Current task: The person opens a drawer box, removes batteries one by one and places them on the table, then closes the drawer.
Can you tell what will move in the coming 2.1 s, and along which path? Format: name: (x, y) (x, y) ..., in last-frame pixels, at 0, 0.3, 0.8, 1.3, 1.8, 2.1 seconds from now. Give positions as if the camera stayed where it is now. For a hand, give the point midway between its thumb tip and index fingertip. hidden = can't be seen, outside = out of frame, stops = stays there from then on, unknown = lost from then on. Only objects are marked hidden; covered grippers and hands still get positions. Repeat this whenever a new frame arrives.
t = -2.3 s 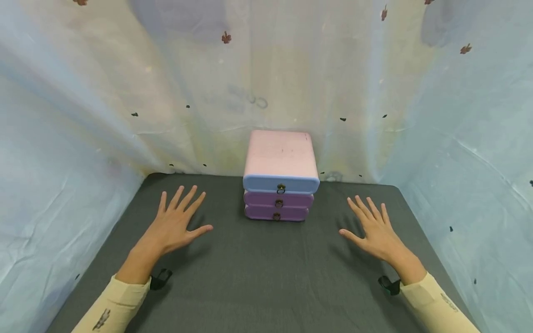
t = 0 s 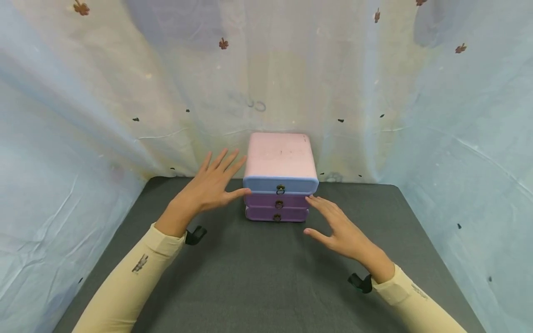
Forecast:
right hand: (303, 216) (299, 213) (292, 211) (287, 208) (284, 207) (282, 205)

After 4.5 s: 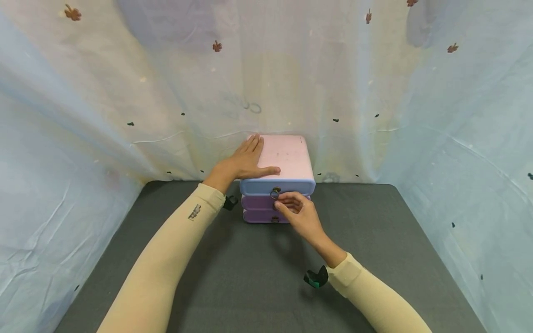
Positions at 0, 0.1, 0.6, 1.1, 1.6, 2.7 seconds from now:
blue plastic drawer: (277, 187) (277, 187) (277, 187) (277, 188) (277, 191) (278, 198)
right hand: (273, 202) (273, 202) (272, 199) (272, 200) (271, 205) (273, 219)

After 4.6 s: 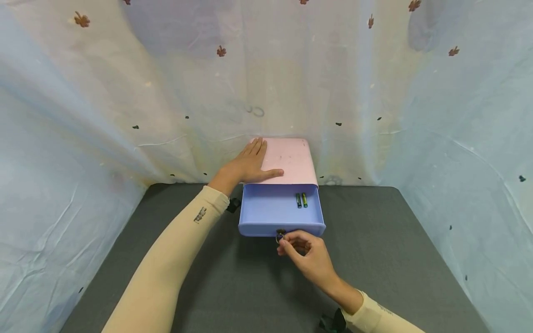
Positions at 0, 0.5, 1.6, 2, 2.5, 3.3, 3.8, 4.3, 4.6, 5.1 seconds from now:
right hand: (277, 245) (278, 251) (277, 260) (276, 261) (276, 261) (276, 261) (277, 263) (279, 265) (282, 266) (291, 263)

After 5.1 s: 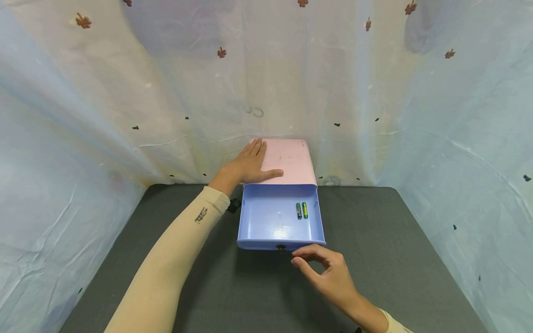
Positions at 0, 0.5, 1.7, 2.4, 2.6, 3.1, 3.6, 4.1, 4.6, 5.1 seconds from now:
right hand: (292, 261) (297, 259) (310, 223) (308, 211) (306, 210) (301, 211) (299, 211) stops

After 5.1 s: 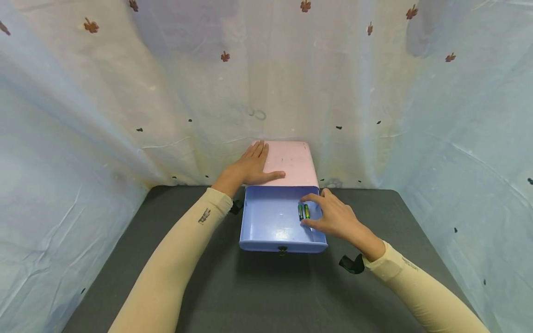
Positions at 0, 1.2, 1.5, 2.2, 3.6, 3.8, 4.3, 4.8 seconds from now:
green and black battery: (301, 212) (301, 212) (301, 211) (307, 206) (329, 204) (330, 205) (333, 207) (335, 212)
right hand: (299, 214) (298, 216) (298, 215) (303, 210) (325, 207) (327, 208) (330, 211) (332, 215)

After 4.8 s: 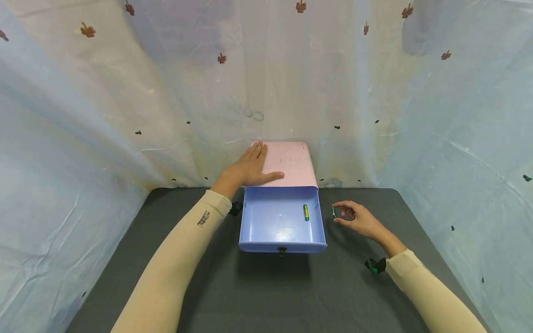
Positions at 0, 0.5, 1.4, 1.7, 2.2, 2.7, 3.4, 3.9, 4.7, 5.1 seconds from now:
right hand: (331, 215) (330, 216) (329, 218) (329, 218) (330, 217) (332, 215) (331, 209) (328, 204) (316, 205) (311, 208)

